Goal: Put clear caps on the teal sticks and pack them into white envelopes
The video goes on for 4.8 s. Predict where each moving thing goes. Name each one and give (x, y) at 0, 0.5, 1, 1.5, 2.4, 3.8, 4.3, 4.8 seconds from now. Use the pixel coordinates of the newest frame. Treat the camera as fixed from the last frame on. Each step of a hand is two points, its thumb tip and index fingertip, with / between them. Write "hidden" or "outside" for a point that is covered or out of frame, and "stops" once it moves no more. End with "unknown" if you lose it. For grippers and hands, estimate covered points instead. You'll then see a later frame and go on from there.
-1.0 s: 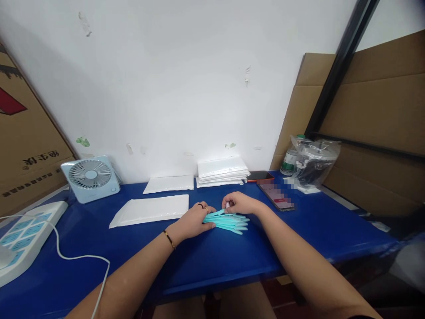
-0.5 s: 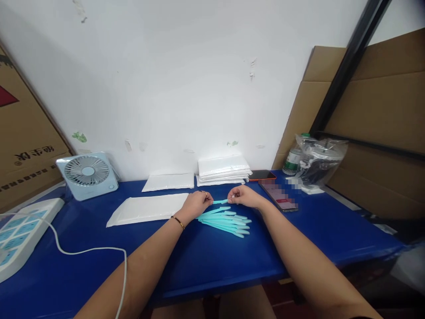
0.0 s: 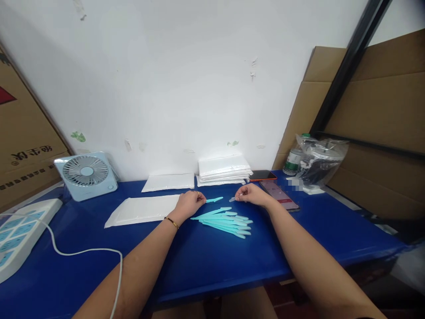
left hand: (205, 200)/(205, 202) (211, 211)/(207, 211) (212, 212)/(209, 209) (209, 214)/(206, 211) (212, 213)/(210, 214) (217, 217)/(216, 219) (215, 214)/(211, 211) (210, 212)/(207, 208)
right hand: (236, 200)/(236, 199) (228, 210)/(230, 207) (232, 212)/(233, 209) (232, 210)/(233, 207) (235, 213)/(235, 211) (232, 217)/(233, 214) (241, 216)/(241, 211) (238, 204)/(239, 201)

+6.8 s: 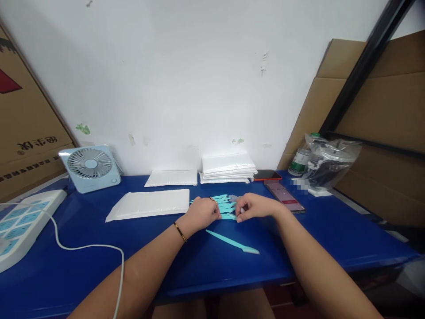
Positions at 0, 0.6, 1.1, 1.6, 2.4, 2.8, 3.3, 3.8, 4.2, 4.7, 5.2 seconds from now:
bunch of teal sticks: (221, 204) (221, 204) (221, 204) (221, 204) (223, 213) (221, 226) stops
teal stick: (232, 242) (234, 229) (214, 191) (214, 188) (219, 190) hidden hidden hidden hidden hidden hidden
clear plastic cap: (253, 251) (250, 231) (243, 184) (235, 185) (233, 189) hidden hidden hidden hidden hidden hidden
left hand: (221, 217)/(217, 217) (226, 226)/(223, 226) (210, 193)/(210, 198) (210, 190)/(208, 195) (221, 224)/(222, 206) (216, 209)/(216, 209) (217, 214)/(215, 210) (214, 212)/(216, 215) (206, 205)/(209, 208) (209, 202)/(211, 202) (218, 214)/(217, 214)
right hand: (239, 220)/(240, 218) (240, 201)/(241, 204) (245, 187)/(243, 184) (239, 182)/(240, 184) (235, 190)/(234, 188) (234, 197)/(232, 196) (240, 193)/(238, 193) (238, 197)/(237, 198) (237, 199)/(235, 200) (230, 199)/(227, 199) (244, 213)/(244, 212)

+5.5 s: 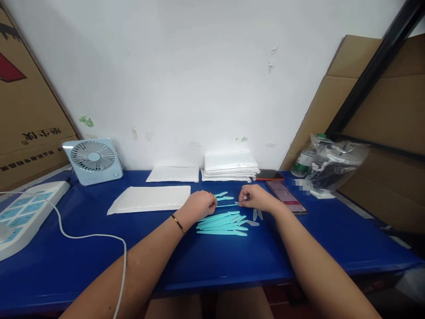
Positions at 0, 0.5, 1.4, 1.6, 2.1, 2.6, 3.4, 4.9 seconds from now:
left hand: (212, 206)/(213, 210) (210, 202)/(211, 205) (218, 207)/(216, 212) (217, 200)/(215, 206) (217, 196)/(217, 200) (220, 214)/(219, 209) (217, 201)/(217, 204) (218, 200)/(217, 203)
right hand: (242, 205)/(242, 203) (238, 203)/(238, 202) (242, 200)/(243, 199) (242, 186)/(242, 184) (232, 192)/(231, 192) (246, 199)/(248, 198) (237, 190)/(239, 188) (230, 199)/(228, 199)

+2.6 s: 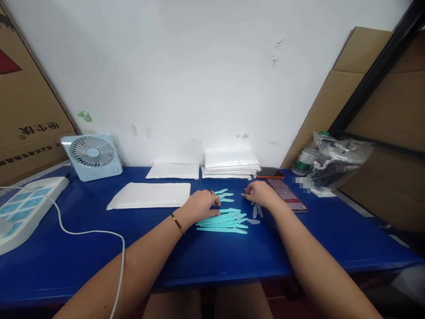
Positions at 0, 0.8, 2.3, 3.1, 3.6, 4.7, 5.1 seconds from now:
left hand: (220, 211)/(218, 206) (217, 199)/(217, 201) (218, 197)/(217, 200) (217, 202)/(214, 208) (215, 193)/(213, 198) (219, 205)/(219, 200) (221, 213)/(218, 212)
right hand: (247, 196)/(248, 196) (238, 187)/(240, 186) (231, 197)/(228, 196) (255, 197)/(251, 196) (236, 194)/(233, 193) (247, 202)/(246, 198) (245, 199)/(242, 199)

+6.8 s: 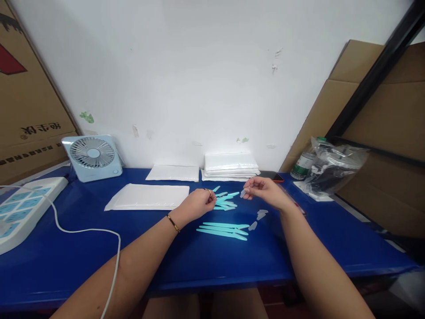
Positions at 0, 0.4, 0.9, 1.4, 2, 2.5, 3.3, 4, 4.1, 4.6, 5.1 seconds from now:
teal stick: (222, 234) (222, 234) (222, 234) (222, 234) (222, 234) (222, 234) (222, 234) (222, 234) (222, 234) (223, 203) (227, 201)
clear plastic cap: (244, 192) (243, 186) (234, 194) hidden hidden hidden hidden hidden hidden hidden hidden
left hand: (215, 202)/(214, 206) (215, 200)/(214, 204) (214, 197)/(213, 201) (222, 221)/(221, 221) (214, 198)/(214, 200) (216, 200)/(217, 203) (218, 211)/(215, 215) (217, 204)/(217, 203) (220, 211)/(220, 204) (218, 205)/(216, 207) (217, 201)/(215, 203)
right hand: (246, 190)/(245, 189) (249, 187)/(249, 186) (241, 196)/(238, 194) (256, 216)/(253, 214) (244, 201)/(241, 194) (236, 207)/(234, 199) (247, 214)/(248, 214) (239, 206)/(239, 205) (246, 206)/(247, 202) (250, 201)/(248, 201) (238, 201)/(235, 200)

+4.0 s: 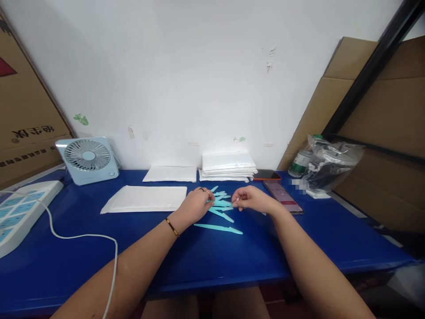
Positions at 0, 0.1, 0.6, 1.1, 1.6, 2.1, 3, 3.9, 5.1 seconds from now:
white padded envelope: (145, 199) (145, 199) (145, 199) (145, 199) (145, 199) (145, 199) (145, 199) (145, 199) (171, 180)
bunch of teal sticks: (220, 203) (220, 203) (220, 203) (220, 203) (220, 203) (220, 204) (208, 184) (208, 202) (245, 190)
teal stick: (218, 228) (218, 228) (218, 203) (222, 202) (221, 201) hidden hidden hidden hidden
left hand: (215, 204)/(214, 203) (218, 211)/(217, 204) (215, 205)/(213, 208) (214, 201)/(212, 203) (215, 202)/(213, 204) (213, 215)/(210, 196) (222, 190)/(220, 191) (200, 199)/(200, 199) (146, 184)/(132, 163)
right hand: (236, 206)/(237, 204) (244, 205)/(245, 201) (247, 200)/(245, 200) (235, 200)/(232, 200) (231, 200)/(229, 200) (228, 222)/(220, 187) (205, 169)/(205, 169) (221, 204)/(220, 203) (241, 190)/(243, 189)

